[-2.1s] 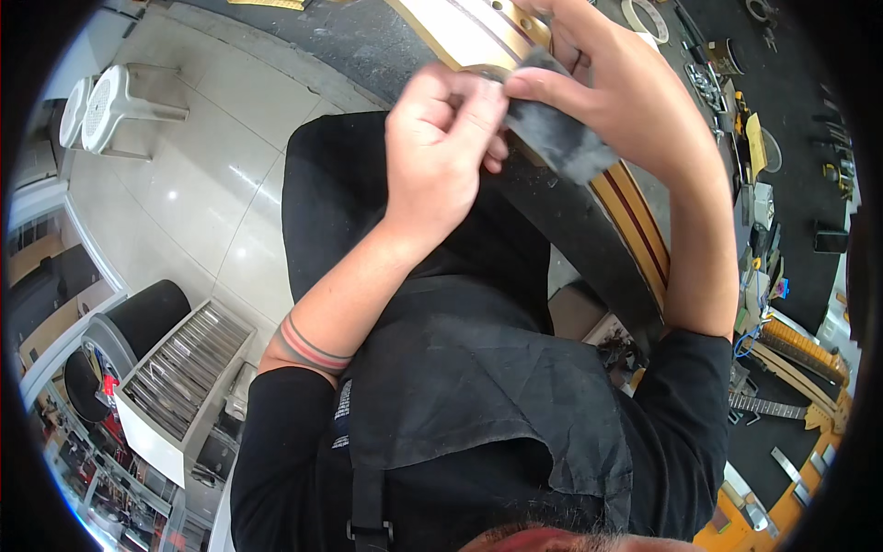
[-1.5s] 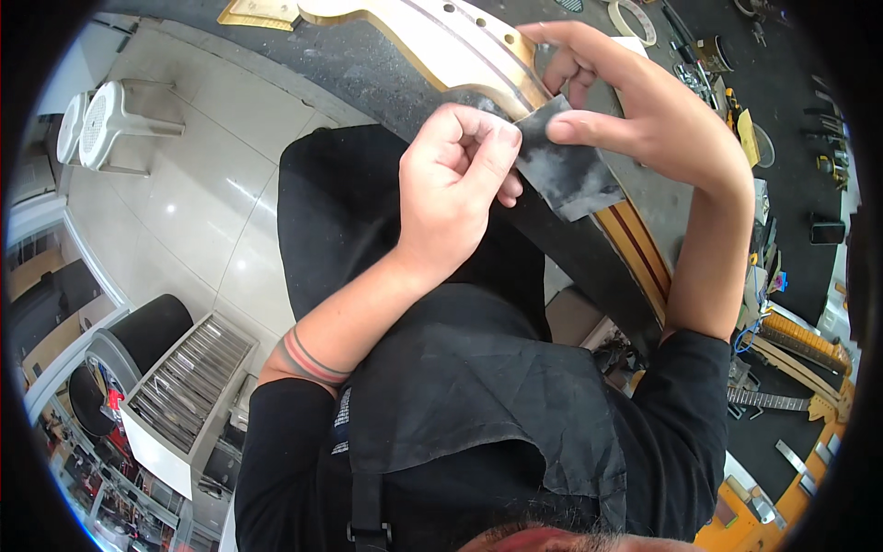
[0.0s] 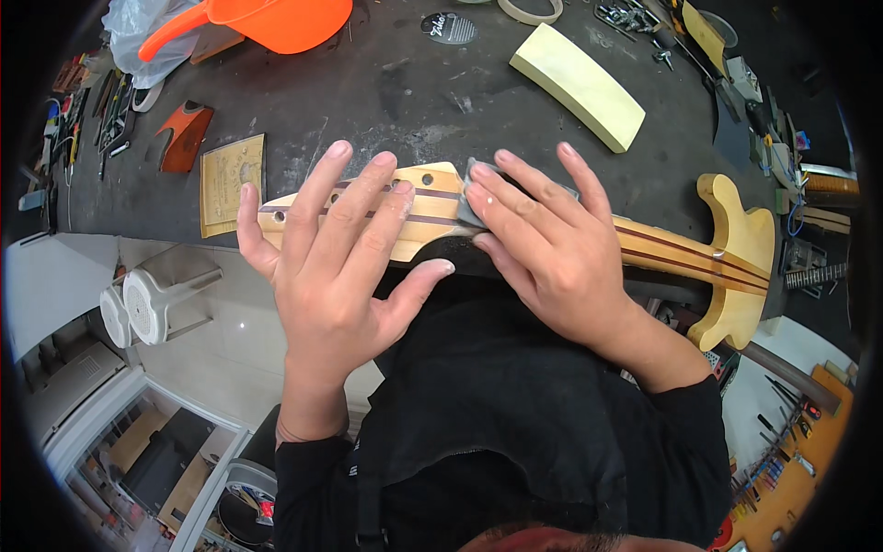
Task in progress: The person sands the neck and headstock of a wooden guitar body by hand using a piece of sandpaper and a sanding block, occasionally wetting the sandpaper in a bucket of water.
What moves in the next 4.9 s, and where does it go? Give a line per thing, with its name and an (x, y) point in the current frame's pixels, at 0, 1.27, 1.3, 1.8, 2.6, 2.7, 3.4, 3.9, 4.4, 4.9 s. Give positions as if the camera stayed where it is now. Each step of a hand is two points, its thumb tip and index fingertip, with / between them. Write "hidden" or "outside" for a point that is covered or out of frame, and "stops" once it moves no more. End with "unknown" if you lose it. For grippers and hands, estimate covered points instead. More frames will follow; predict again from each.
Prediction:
small grey sandpaper piece with yellow backing: (513, 203) (500, 185) (498, 184) (490, 176) (492, 175) (480, 159) (519, 207) (504, 186) stops
left hand: (432, 254)/(405, 191) (426, 236)/(406, 169) stops
right hand: (491, 244)/(474, 191) (466, 246)/(464, 166) (462, 244)/(464, 165) (460, 237)/(455, 153) (483, 231)/(461, 157) (465, 215)/(447, 149) (508, 236)/(495, 179) (472, 233)/(467, 160) (470, 252)/(480, 174) (474, 246)/(478, 173)

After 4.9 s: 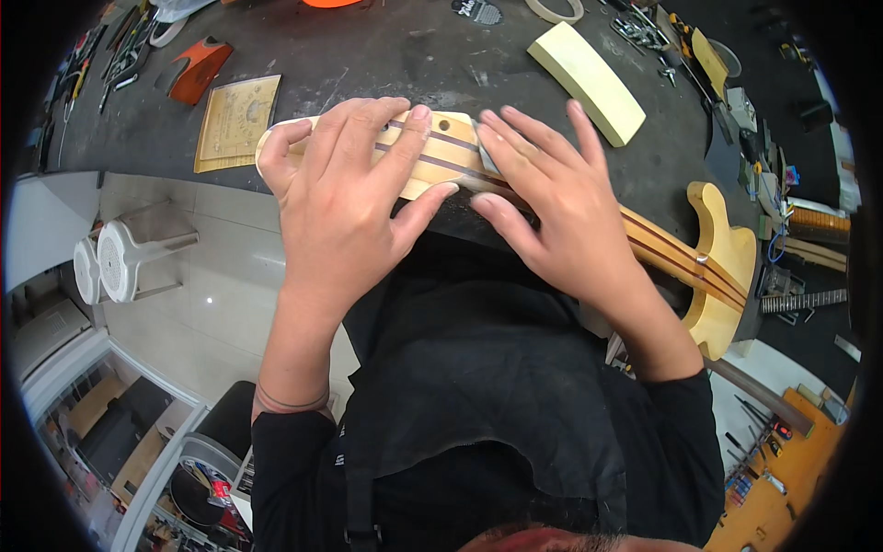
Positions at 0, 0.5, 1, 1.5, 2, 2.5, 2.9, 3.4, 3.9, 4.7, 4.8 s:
small grey sandpaper piece with yellow backing: (517, 155) (508, 144) (522, 158) (526, 162) (523, 151) (512, 136) (520, 149) (510, 137) (512, 128) (521, 145) (502, 125)
right hand: (477, 205)/(489, 135) (467, 202)/(476, 121) (465, 212)/(488, 130) (494, 211)/(492, 137) (490, 208)/(491, 132) (469, 199)/(479, 110) (474, 218)/(488, 131) (470, 202)/(476, 111) (467, 196)/(475, 102) (487, 207)/(482, 121) (473, 177)/(471, 94)

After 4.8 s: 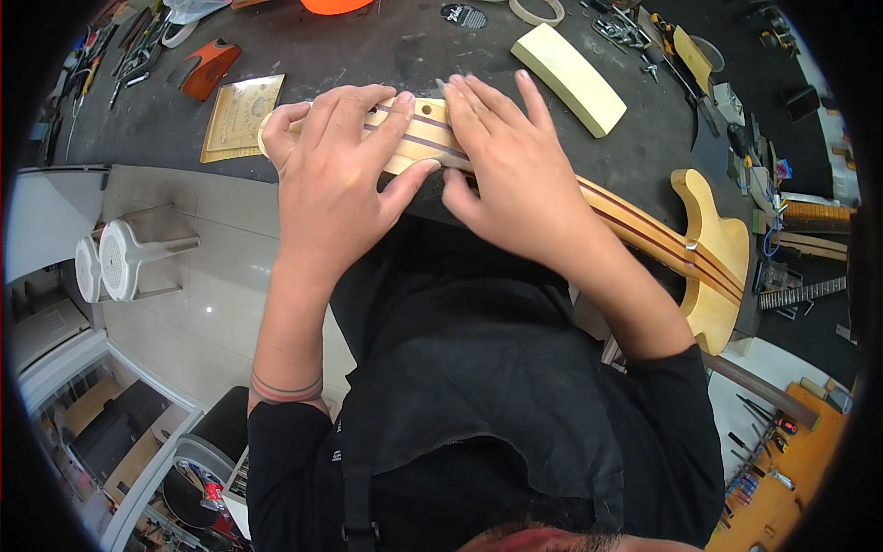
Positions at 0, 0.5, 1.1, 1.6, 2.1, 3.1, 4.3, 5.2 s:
small grey sandpaper piece with yellow backing: (483, 117) (464, 118) (542, 41) (594, 89) (607, 91) (520, 174) (491, 163) (536, 231)
left hand: (420, 163)/(405, 104) (415, 166)/(402, 101) (563, 266)/(554, 160) (445, 214)/(373, 110) (556, 292)/(567, 242) (470, 215)/(483, 207) (403, 154)/(401, 112) (429, 217)/(423, 183)
right hand: (458, 167)/(454, 90) (471, 129)/(445, 110) (562, 23)/(553, 8) (611, 58)/(586, 44) (622, 63)/(601, 53) (502, 213)/(513, 177) (497, 190)/(464, 141) (542, 243)/(527, 219)

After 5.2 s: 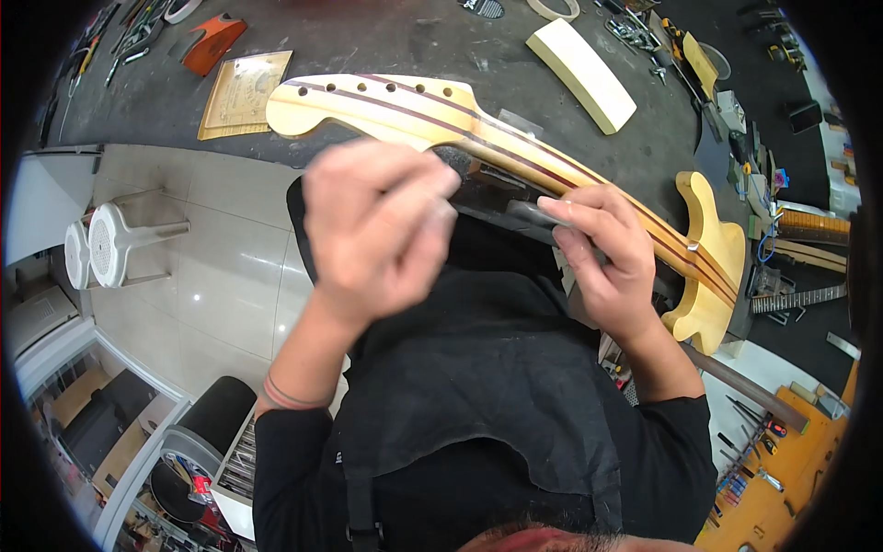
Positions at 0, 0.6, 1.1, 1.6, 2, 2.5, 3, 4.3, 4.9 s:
small grey sandpaper piece with yellow backing: (549, 221) (535, 155) (583, 193) (586, 199) (591, 196) (575, 177) (531, 153) (511, 147) (587, 191)
left hand: (443, 200)/(440, 163) (460, 198)/(467, 180) (340, 103)/(349, 79) (366, 97)/(369, 81) (375, 91)/(380, 76) (375, 89)/(383, 76) (371, 87)/(379, 76) stops
right hand: (554, 234)/(542, 208) (544, 190)/(523, 154) (582, 219)/(559, 186) (579, 220)/(553, 186) (593, 221)/(572, 186) (579, 203)/(551, 165) (547, 181)/(514, 144) (519, 174)/(484, 137) (580, 216)/(559, 179)

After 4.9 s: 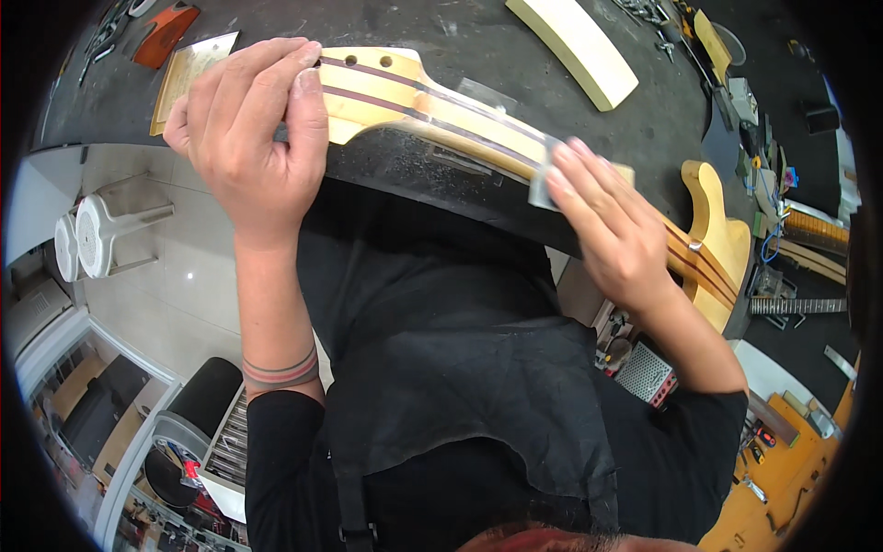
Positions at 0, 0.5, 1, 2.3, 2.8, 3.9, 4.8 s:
small grey sandpaper piece with yellow backing: (574, 179) (574, 180) (561, 169) (502, 141) (513, 130) (498, 108) (629, 165)
left hand: (304, 70)/(317, 53) (317, 63)/(323, 51) (313, 65)/(320, 54) (318, 68)/(323, 58) (310, 73)/(320, 55) (316, 77)/(327, 55) (351, 97)/(358, 55)
right hand: (564, 207)/(539, 163) (568, 201)/(539, 161) (557, 204)/(528, 166) (488, 180)/(459, 134) (494, 164)/(471, 88) (463, 142)/(452, 71) (619, 193)/(624, 148)

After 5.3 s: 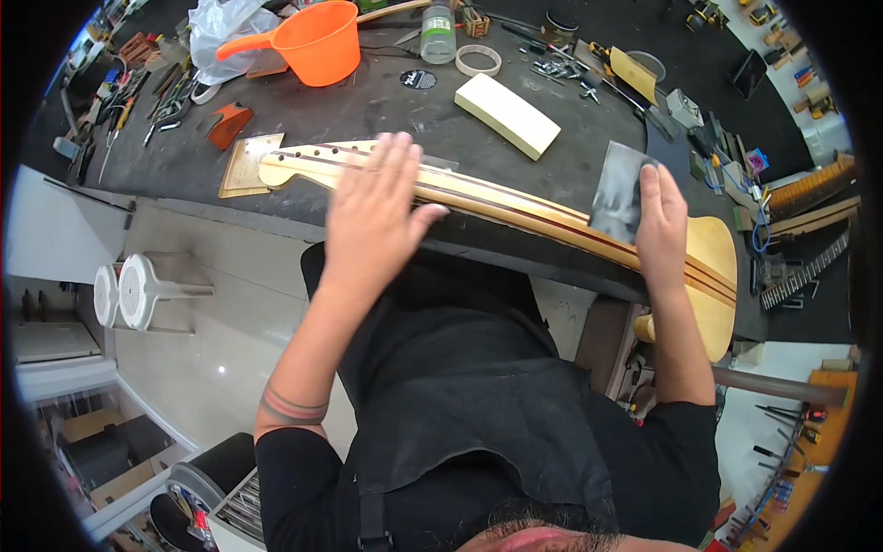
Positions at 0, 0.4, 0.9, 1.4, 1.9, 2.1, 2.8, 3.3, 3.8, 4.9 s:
small grey sandpaper piece with yellow backing: (620, 193) (600, 130) (592, 141) (466, 263) (312, 224) (333, 223) (346, 167) (443, 181) (591, 240) (559, 235)
left hand: (440, 211)/(413, 144) (529, 272)/(522, 191) (345, 205)/(333, 167) (447, 246)/(448, 236) (289, 228)/(286, 208) (306, 216)/(305, 196) (323, 164)/(326, 146) (426, 191)/(449, 187) (585, 266)/(619, 241) (562, 261)/(593, 231)
right hand: (643, 164)/(628, 181) (606, 114)/(602, 126) (605, 121)/(598, 133) (512, 266)/(516, 224) (421, 244)/(450, 173) (567, 249)/(611, 211) (518, 257)/(554, 203) (560, 293)/(560, 276) (556, 293)/(553, 283) (552, 295)/(549, 279)

